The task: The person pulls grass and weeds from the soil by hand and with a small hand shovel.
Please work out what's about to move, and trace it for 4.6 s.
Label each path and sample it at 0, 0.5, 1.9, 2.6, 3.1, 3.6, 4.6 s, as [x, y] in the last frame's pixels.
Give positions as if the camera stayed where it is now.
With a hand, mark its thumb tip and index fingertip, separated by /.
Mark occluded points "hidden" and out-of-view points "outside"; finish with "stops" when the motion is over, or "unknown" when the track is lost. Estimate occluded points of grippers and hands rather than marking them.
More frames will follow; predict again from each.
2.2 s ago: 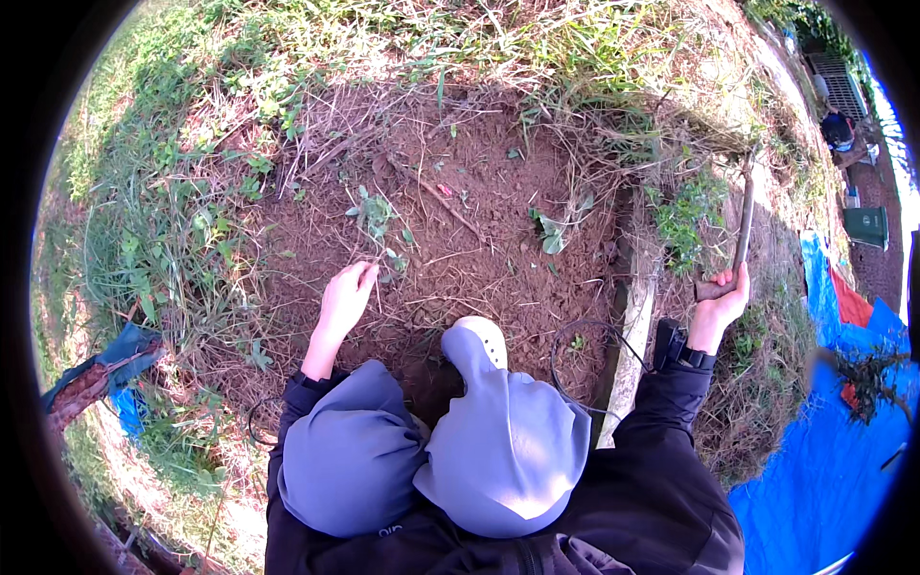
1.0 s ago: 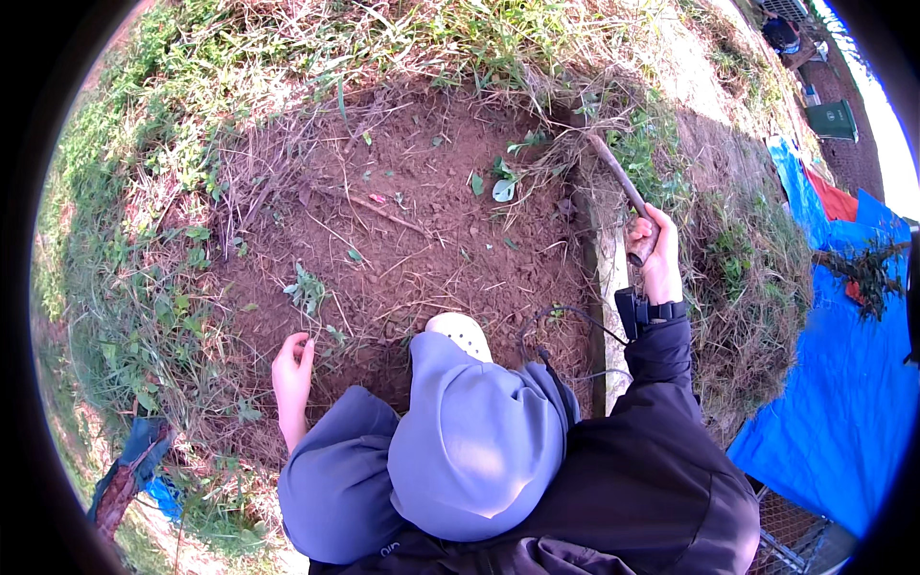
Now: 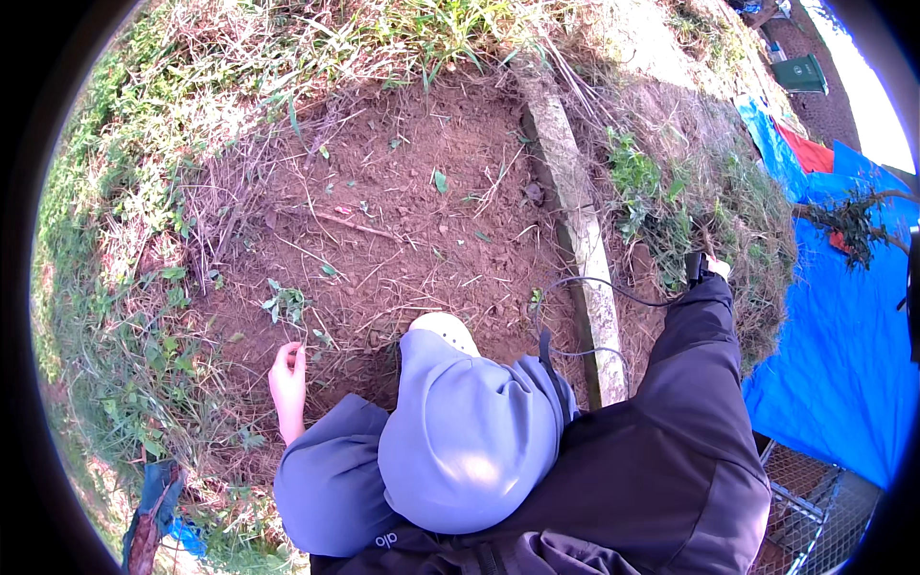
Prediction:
small hand shovel: [709, 247] [811, 231] [751, 264] [666, 218] [736, 236] [679, 250] [707, 207]
small leafy weed sprig: [286, 306] [280, 303] [293, 300] [267, 307] [282, 298] stops
clump of loose weeds and dry grass: [668, 233] [674, 226] [674, 226] [645, 216] [663, 229] [681, 233] [658, 207]
left hand: [301, 351]/[297, 345] [291, 347]/[287, 343] [305, 342]/[302, 342] [282, 352]/[281, 351] [294, 341]/[293, 341] stops
right hand: [701, 252]/[706, 259] [802, 253]/[797, 258] [753, 282]/[752, 287] [675, 238]/[676, 245] [744, 267]/[741, 270] [709, 270]/[712, 281] [742, 214]/[742, 218]

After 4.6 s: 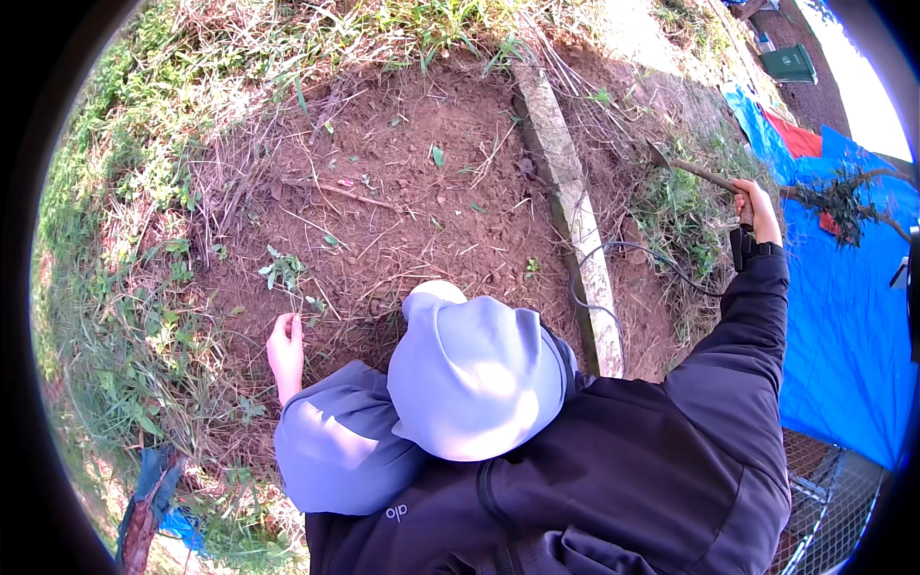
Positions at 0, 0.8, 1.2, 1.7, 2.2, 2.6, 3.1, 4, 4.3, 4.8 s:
small hand shovel: [701, 174] [585, 210] [525, 163] [516, 151] [511, 147] [523, 180] [509, 165] [551, 258] [557, 242] [572, 265]
small leafy weed sprig: [285, 273] [289, 274] [287, 279] [301, 275] [303, 273] [299, 276] [304, 274] stops
left hand: [296, 318]/[294, 317] [306, 318]/[303, 316] [307, 327]/[305, 325] [317, 322]/[315, 320] [319, 316]/[317, 315] [319, 317]/[315, 316] [324, 316]/[320, 316] stops
right hand: [736, 179]/[737, 184] [629, 240]/[634, 235] [541, 181]/[553, 176] [521, 177]/[535, 166] [516, 174]/[526, 164] [541, 227]/[544, 213] [537, 216]/[534, 200] [568, 310]/[570, 299] [581, 282]/[588, 271] [626, 314]/[631, 300]

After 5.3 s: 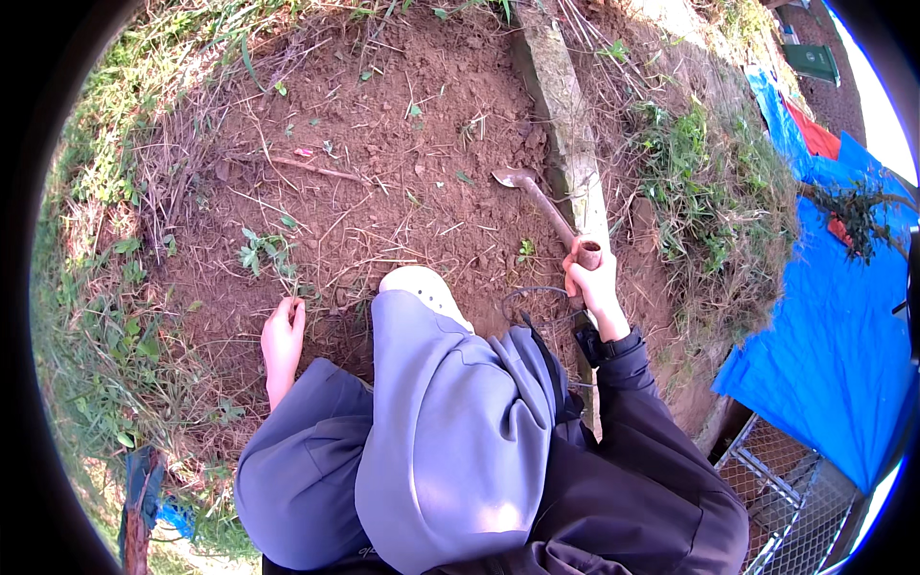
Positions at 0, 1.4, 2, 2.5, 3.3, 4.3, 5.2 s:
small hand shovel: [549, 213] [551, 240] [553, 217] [542, 234] [648, 96] [655, 175] [754, 215]
left hand: [300, 303]/[297, 302] [296, 302]/[293, 300] [303, 299]/[298, 298] [300, 299]/[295, 297] [299, 304]/[295, 304] [286, 303]/[281, 299] [275, 287]/[272, 283]
right hand: [569, 263]/[575, 246] [579, 303]/[585, 286] [589, 281]/[587, 266] [563, 313]/[563, 298] [648, 172]/[664, 162] [670, 223]/[673, 212] [740, 250]/[750, 244]

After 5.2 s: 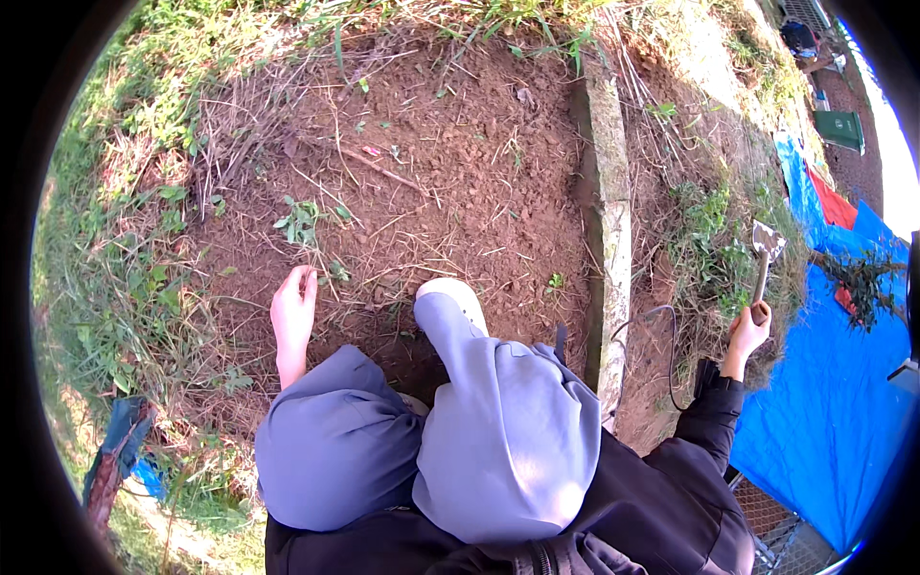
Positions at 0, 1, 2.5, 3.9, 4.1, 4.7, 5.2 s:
small hand shovel: [762, 275] [249, 318] [260, 260] [279, 359] [264, 366] [262, 356] [263, 382]
left hand: [314, 273]/[310, 269] [265, 480]/[267, 479] [235, 482]/[205, 478] [220, 458]/[219, 444] [233, 461]/[223, 450] [202, 449]/[192, 436] [232, 460]/[219, 450]
right hand: [745, 306]/[755, 302] [312, 323]/[295, 321] [320, 263]/[290, 246] [344, 348]/[313, 353] [320, 352]/[294, 357] [331, 349]/[298, 354] [319, 389]/[297, 389]

